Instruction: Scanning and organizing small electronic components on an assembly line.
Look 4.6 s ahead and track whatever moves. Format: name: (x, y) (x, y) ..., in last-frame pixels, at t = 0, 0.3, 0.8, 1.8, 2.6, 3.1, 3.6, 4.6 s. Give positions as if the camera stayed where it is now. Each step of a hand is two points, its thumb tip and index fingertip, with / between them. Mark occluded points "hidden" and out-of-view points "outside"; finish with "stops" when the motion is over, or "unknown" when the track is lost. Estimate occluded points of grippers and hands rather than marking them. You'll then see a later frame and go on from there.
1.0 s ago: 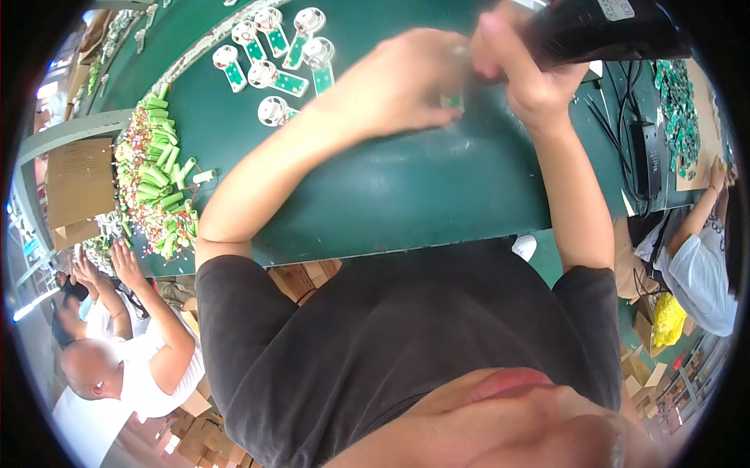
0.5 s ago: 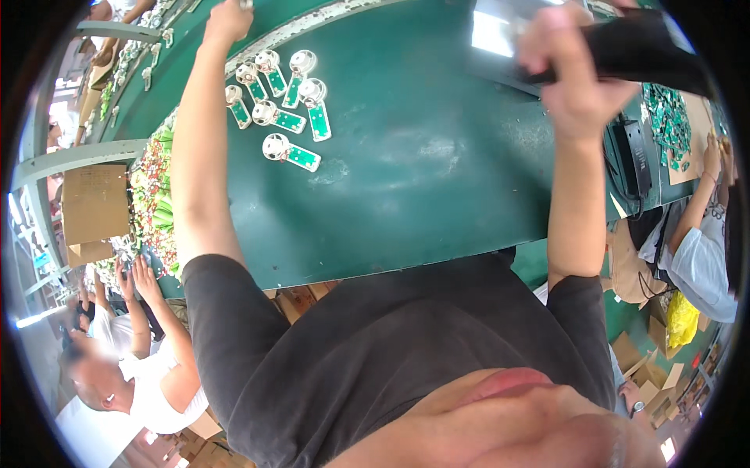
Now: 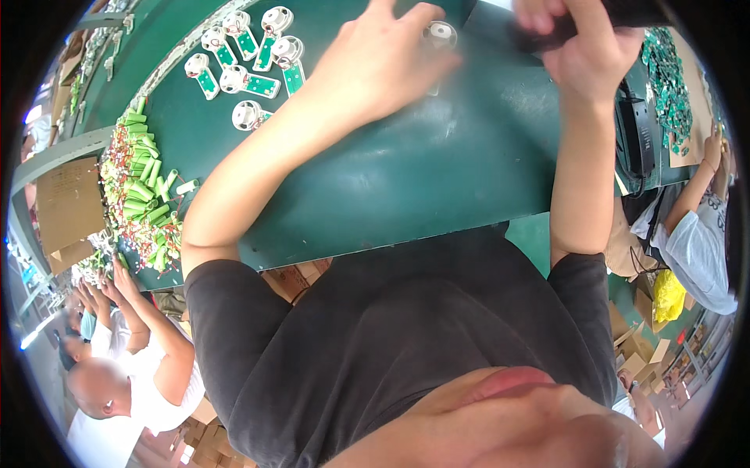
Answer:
black electric screwdriver: (604, 14) (555, 16) (530, 13) (537, 5) (531, 9) outside hidden (551, 1)
white plastic housing with green circuit board: (438, 49) (433, 55) (432, 61) (435, 59) (439, 60) (442, 77) hidden hidden
left hand: (443, 58)/(433, 31) (430, 100)/(424, 78) (431, 99)/(428, 80) (442, 98)/(441, 79) (443, 100)/(445, 77) (442, 99)/(445, 76) outside (431, 90)/(429, 71)

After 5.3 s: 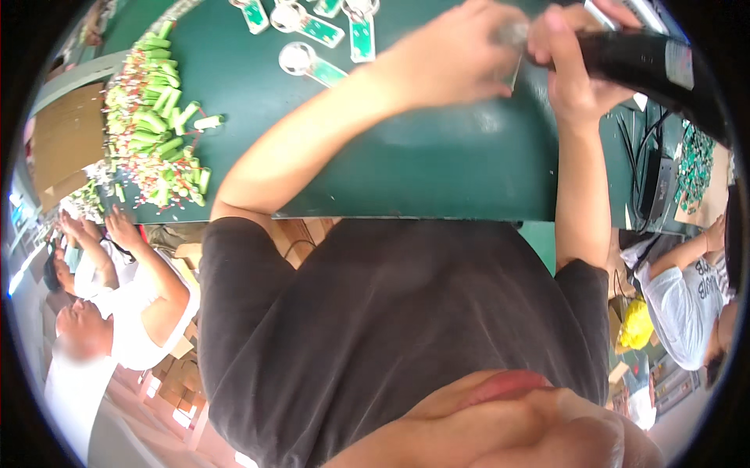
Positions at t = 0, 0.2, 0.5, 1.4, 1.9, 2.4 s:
black electric screwdriver: (633, 64) (673, 111) (618, 64) (695, 117) (645, 96) (621, 86)
white plastic housing with green circuit board: (512, 53) outside hidden hidden hidden hidden
white plastic housing with green circuit board: hidden hidden hidden (514, 61) (509, 62) (502, 70)
left hand: (504, 87)/(527, 57) (488, 4)/outside unknown
right hand: (557, 21)/outside (587, 33)/(645, 23) (525, 29)/(569, 5) unknown

